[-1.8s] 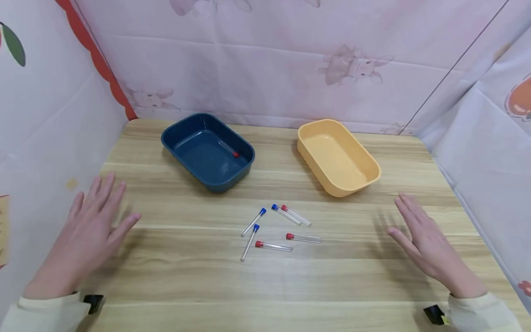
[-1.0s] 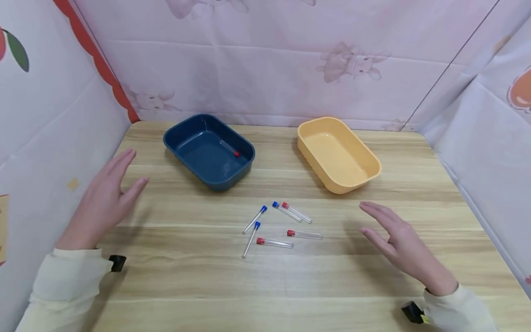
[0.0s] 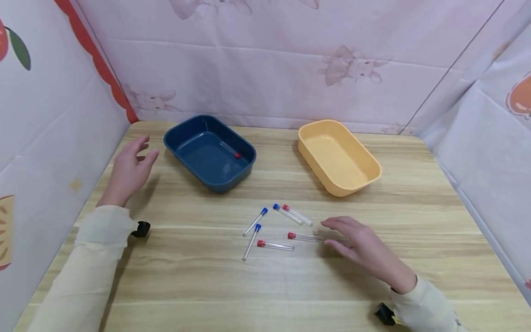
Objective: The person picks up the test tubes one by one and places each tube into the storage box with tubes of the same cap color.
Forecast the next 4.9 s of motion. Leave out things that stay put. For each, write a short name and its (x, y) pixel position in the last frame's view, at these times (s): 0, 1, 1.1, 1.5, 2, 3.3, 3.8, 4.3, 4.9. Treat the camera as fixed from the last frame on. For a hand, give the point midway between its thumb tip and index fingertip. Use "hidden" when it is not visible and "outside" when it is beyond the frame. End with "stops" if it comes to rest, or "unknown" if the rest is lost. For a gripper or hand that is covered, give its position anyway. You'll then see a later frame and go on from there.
dark blue storage box: (210, 153) (209, 153) (210, 153) (210, 153) (207, 155) (214, 164) (216, 165) (220, 165) (223, 165)
red-capped test tube: (304, 237) (304, 237) (304, 237) (304, 240) (306, 240) (319, 244) stops
left hand: (150, 141) (167, 135) (169, 135) (169, 135) (165, 138) (175, 167) (179, 170) (182, 170) (188, 172)
right hand: (320, 234) (305, 237) (305, 237) (303, 239) (303, 242) (310, 240) (313, 247) stops

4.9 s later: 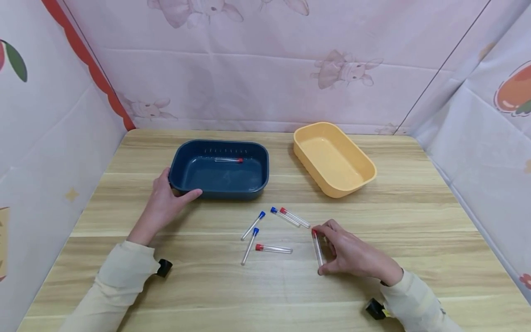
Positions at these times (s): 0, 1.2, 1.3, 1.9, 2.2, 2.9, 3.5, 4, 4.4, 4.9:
red-capped test tube: (318, 249) (311, 212) (307, 207) (280, 181) (265, 168) (234, 151) (219, 165) (218, 173) stops
right hand: (311, 251) (306, 214) (302, 210) (275, 184) (259, 170) (228, 156) (214, 167) (213, 173) (212, 173) (213, 168)

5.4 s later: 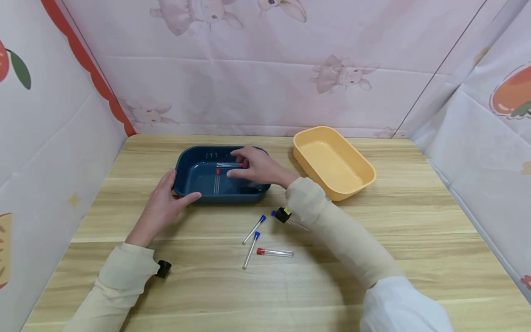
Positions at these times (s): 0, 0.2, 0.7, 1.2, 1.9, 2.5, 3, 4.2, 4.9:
right hand: (226, 164) (233, 164) (258, 172) (285, 192) (298, 209) (297, 221) (296, 221) (287, 221) (286, 222)

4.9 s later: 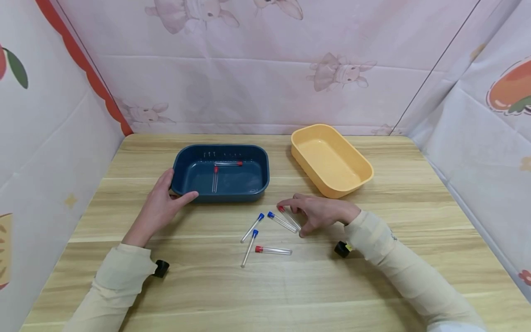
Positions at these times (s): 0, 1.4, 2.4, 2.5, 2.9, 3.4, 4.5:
red-capped test tube: (290, 219) (290, 204) (267, 176) (264, 175) (255, 163) (246, 154) (231, 163)
right hand: (284, 220) (283, 205) (261, 177) (258, 175) (249, 163) (239, 154) (226, 164)

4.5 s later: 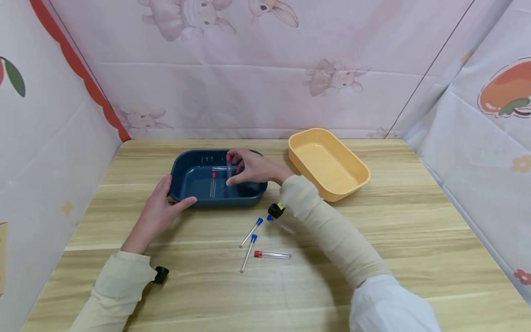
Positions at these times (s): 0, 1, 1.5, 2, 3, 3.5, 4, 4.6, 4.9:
red-capped test tube: (229, 168) (222, 178) (222, 182) stops
right hand: (224, 168) (217, 177) (216, 180) (215, 180) (220, 172) (232, 172) (254, 181) (275, 198) (281, 206)

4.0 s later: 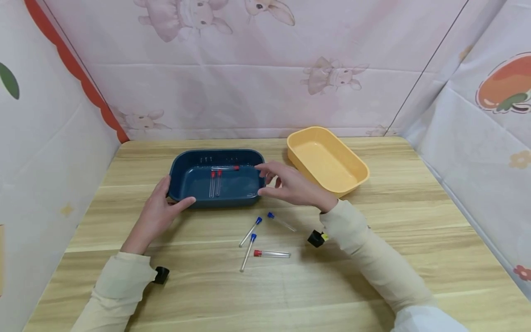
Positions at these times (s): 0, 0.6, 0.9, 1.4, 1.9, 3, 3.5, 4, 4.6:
right hand: (253, 180) (274, 197) (280, 205) (279, 226) (272, 246) stops

